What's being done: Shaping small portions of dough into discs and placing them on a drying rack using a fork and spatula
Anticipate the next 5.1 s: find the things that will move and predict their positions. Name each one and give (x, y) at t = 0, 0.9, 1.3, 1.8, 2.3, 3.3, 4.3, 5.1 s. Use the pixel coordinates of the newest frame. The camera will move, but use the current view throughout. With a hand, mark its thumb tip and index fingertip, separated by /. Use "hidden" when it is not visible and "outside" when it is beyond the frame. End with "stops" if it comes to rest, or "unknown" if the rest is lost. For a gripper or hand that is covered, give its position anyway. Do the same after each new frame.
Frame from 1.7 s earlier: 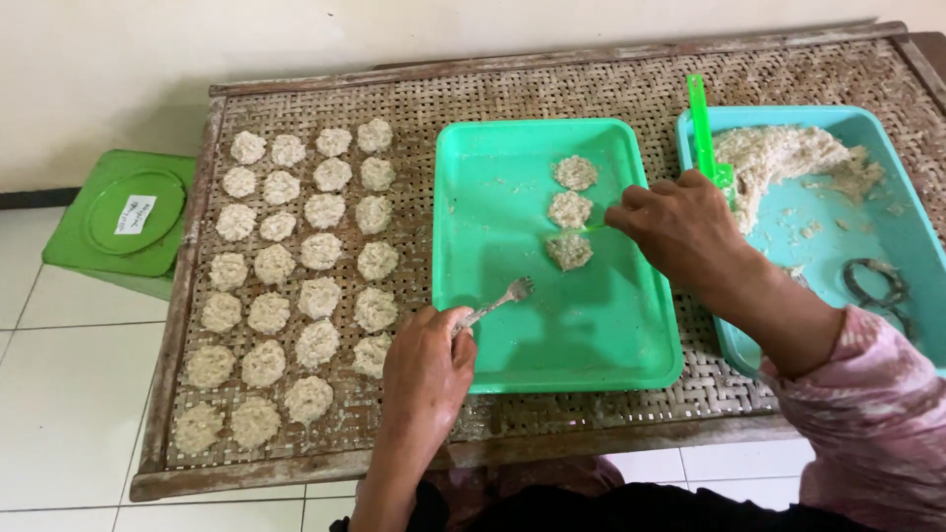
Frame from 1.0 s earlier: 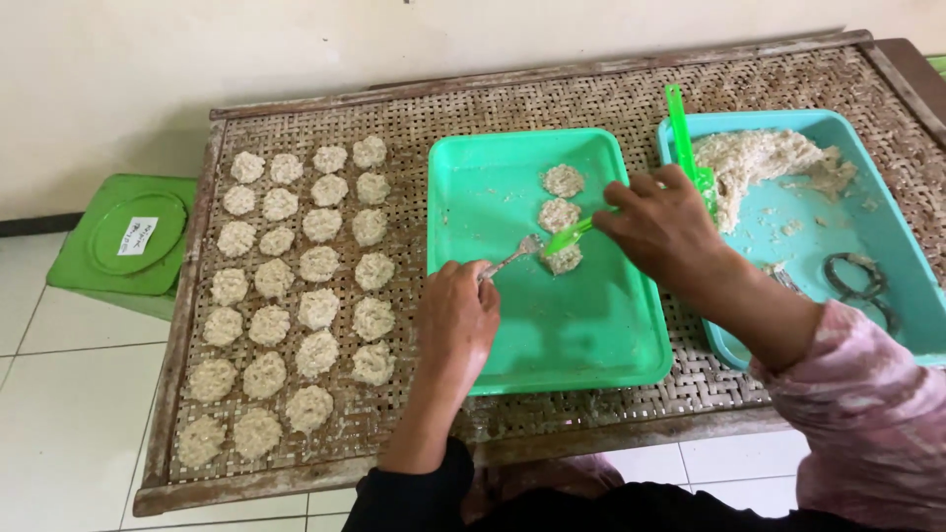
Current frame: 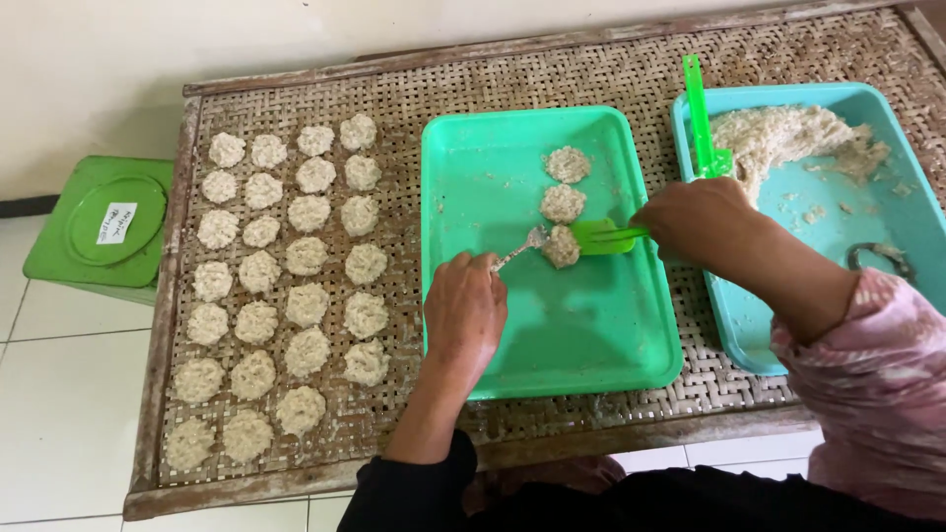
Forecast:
metal fork: (514, 253) (511, 253) (523, 259) (505, 250) (506, 266) (268, 463) (306, 468) (313, 472)
green plastic spatula: (609, 236) (605, 228) (610, 221) (644, 237) (599, 253) (402, 380) (389, 379) (376, 386)
dough disc: (560, 247) (560, 247) (560, 247) (560, 247) (551, 254) (359, 412) stops
left hand: (488, 278)/(492, 262) (481, 284)/(486, 261) (493, 289)/(497, 272) (484, 283)/(483, 261) (483, 296)/(480, 275) (249, 520)/(250, 482) (279, 519)/(288, 486) outside/(288, 498)
right hand: (672, 244)/(661, 236) (670, 215)/(637, 218) (683, 201)/(649, 208) (701, 232)/(710, 233) (656, 254)/(635, 249) (451, 358)/(408, 356) (429, 370)/(421, 355) (436, 376)/(398, 361)

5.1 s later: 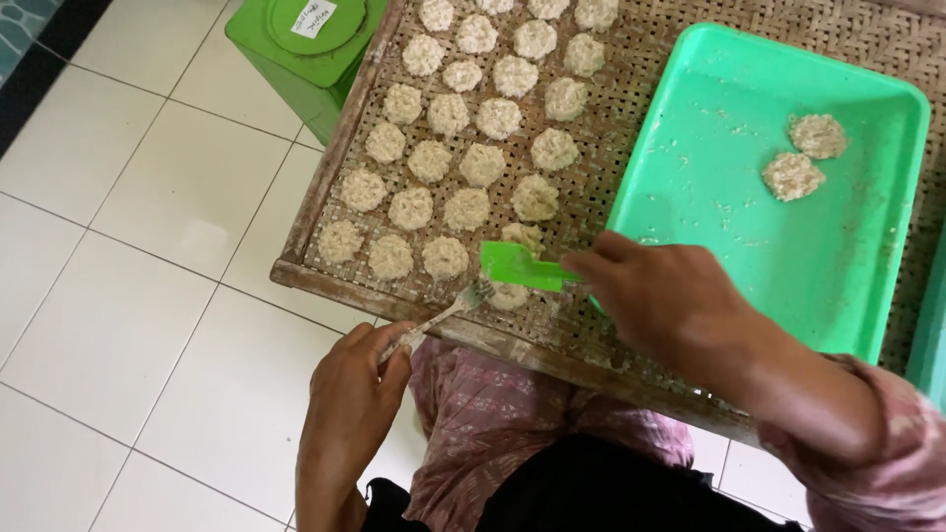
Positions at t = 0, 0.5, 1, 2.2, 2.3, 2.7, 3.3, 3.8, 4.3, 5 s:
metal fork: (439, 318) (432, 306) (418, 302) (671, 197) (733, 176) (781, 130) (784, 108) (790, 108) (790, 112) (804, 102)
green plastic spatula: (528, 267) (527, 264) (542, 275) (920, 215) (936, 218) outside outside outside (941, 138) (914, 123)
left hand: (401, 356)/(409, 329) (401, 341)/(406, 314) (387, 335)/(398, 312) (620, 224)/(628, 206) (677, 195)/(675, 185) (735, 142)/(720, 141) (740, 122)/(729, 120) (743, 123)/(737, 119) (746, 125)/(745, 117) (755, 122)/(756, 112)
right hand: (596, 286)/(558, 253) (595, 275)/(554, 247) (613, 298)/(586, 269) outside outside outside outside outside outside outside

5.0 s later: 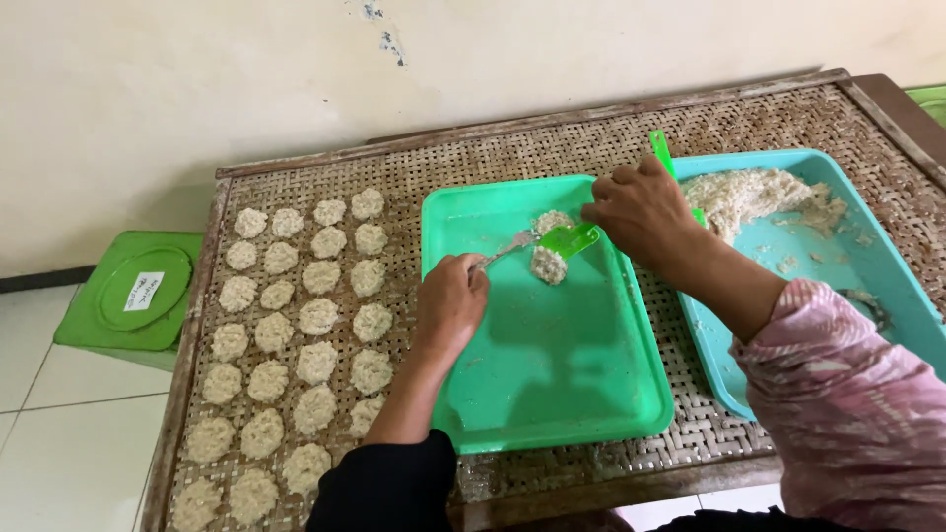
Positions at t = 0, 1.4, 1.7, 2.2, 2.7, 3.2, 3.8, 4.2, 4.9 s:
metal fork: (503, 251) (502, 269) (503, 270) (415, 216) (348, 216) (366, 214) (348, 215) (363, 220) (330, 220)
green plastic spatula: (572, 239) (605, 279) (585, 269) (524, 189) (413, 178) (405, 178) (413, 166) (420, 176) (391, 178)
dough disc: (548, 265) (548, 265) (545, 260) (477, 189) (399, 198) stops
left hand: (478, 275)/(483, 265) (477, 295)/(479, 284) (480, 296)/(481, 288) (389, 251)/(395, 237) (331, 241)/(330, 240) (348, 233)/(347, 230) (339, 239)/(341, 233) (347, 245)/(348, 240) (321, 243)/(324, 237)
right hand: (600, 212)/(601, 219) (655, 261)/(666, 265) (629, 277)/(627, 274) (571, 191)/(560, 180) (441, 153)/(435, 159) (448, 155)/(439, 161) (455, 157)/(464, 155) (458, 166)/(463, 167) (428, 170)/(432, 165)

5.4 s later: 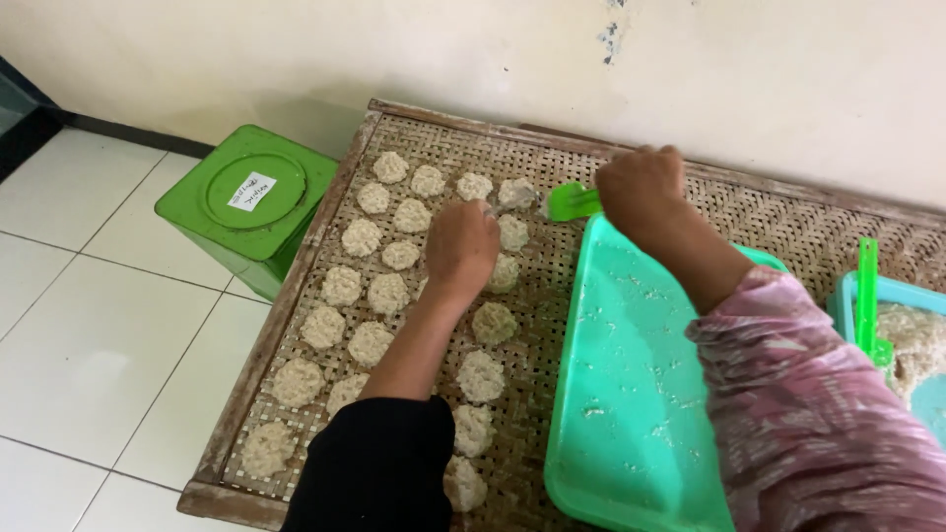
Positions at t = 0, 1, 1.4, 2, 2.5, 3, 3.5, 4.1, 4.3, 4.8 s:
metal fork: (506, 205) (525, 203) (519, 205) (524, 204) (522, 209) (537, 204) (639, 278) (647, 293) (649, 294) (632, 283)
green plastic spatula: (576, 201) (594, 174) (577, 177) (592, 183) (596, 180) (627, 180) (796, 319) (762, 294) (742, 302) (727, 288)
dough disc: (702, 297) (702, 297) (702, 297) (702, 297) (702, 297) (702, 297) (702, 297) (702, 297) (690, 294) (684, 282)
left hand: (489, 222)/(488, 221) (509, 215)/(505, 221) (501, 221)/(494, 222) (507, 219)/(499, 220) (502, 224)/(495, 229) (515, 222)/(507, 219) (613, 284)/(607, 284) (614, 299)/(610, 299) (618, 299)/(611, 301) (604, 297)/(600, 293)
right hand: (624, 190)/(626, 193) (659, 185)/(657, 178) (640, 191)/(635, 181) (656, 182)/(644, 181) (663, 184)/(652, 179) (701, 185)/(683, 179) (851, 328)/(843, 320) (817, 263)/(811, 276) (805, 288)/(802, 297) (777, 292)/(761, 287)

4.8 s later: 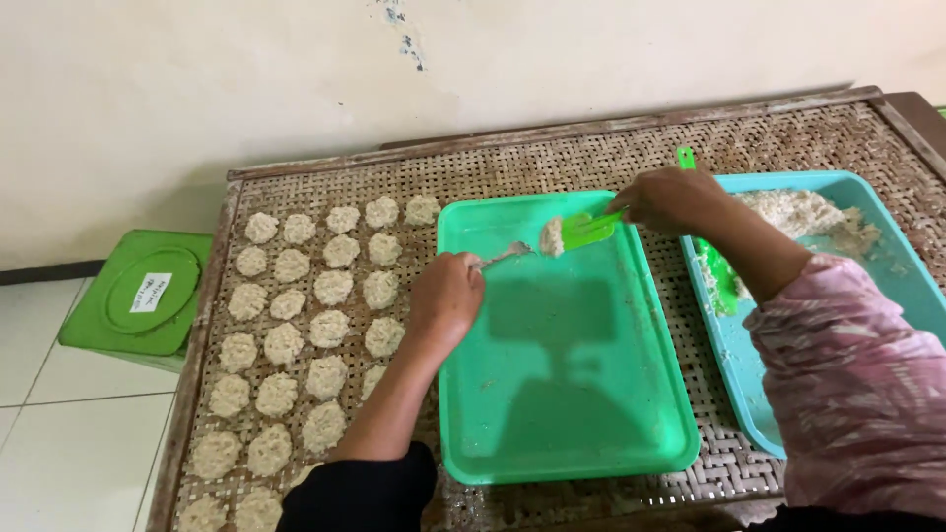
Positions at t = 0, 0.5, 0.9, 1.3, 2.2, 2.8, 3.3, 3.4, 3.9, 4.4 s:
metal fork: (501, 257) (450, 238) (461, 250) (376, 236) (390, 264) (400, 263) (390, 263) (372, 261) (377, 262) (383, 265)
green plastic spatula: (590, 228) (605, 202) (596, 205) (506, 189) (444, 228) (440, 228) (430, 208) (422, 212) (449, 233) (422, 211)
dough disc: (553, 236) (556, 211) (543, 214) (447, 206) (412, 254) (403, 253) stops
green plastic tray: (556, 331) (557, 336) (558, 339) (585, 336) stops
left hand: (479, 280)/(480, 277) (430, 271)/(433, 260) (445, 289)/(446, 275) (372, 267)/(364, 249) (370, 293)/(373, 277) (381, 290)/(383, 279) (374, 296)/(373, 282) (355, 291)/(356, 275) (359, 293)/(360, 279) (366, 295)/(366, 283)
right hand: (627, 215)/(617, 215) (651, 194)/(632, 186) (644, 199)/(620, 186) (544, 185)/(526, 167) (469, 203)/(465, 201) (466, 197)/(456, 204) (468, 175)/(451, 184) (459, 181)/(445, 190) (489, 198)/(472, 203) (473, 198)/(472, 203)

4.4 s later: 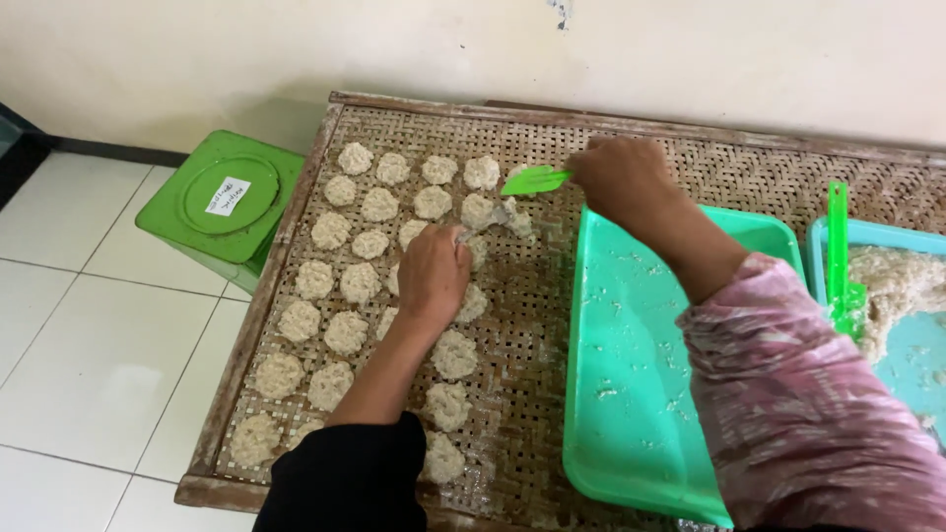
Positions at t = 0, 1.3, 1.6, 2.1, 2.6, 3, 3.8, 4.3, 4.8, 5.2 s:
green plastic spatula: (537, 180) (554, 197) (564, 189) (557, 219) (547, 200) (542, 184) (550, 197) (545, 184) (562, 183) (554, 194)
right hand: (595, 181)/(590, 186) (599, 185)/(591, 181) (611, 177)/(603, 175) (600, 193)/(591, 193) (586, 186)/(581, 183) (584, 171)/(578, 172) (596, 187)/(586, 185) (594, 180)/(586, 176) (616, 175)/(605, 172) (602, 188)/(591, 184)

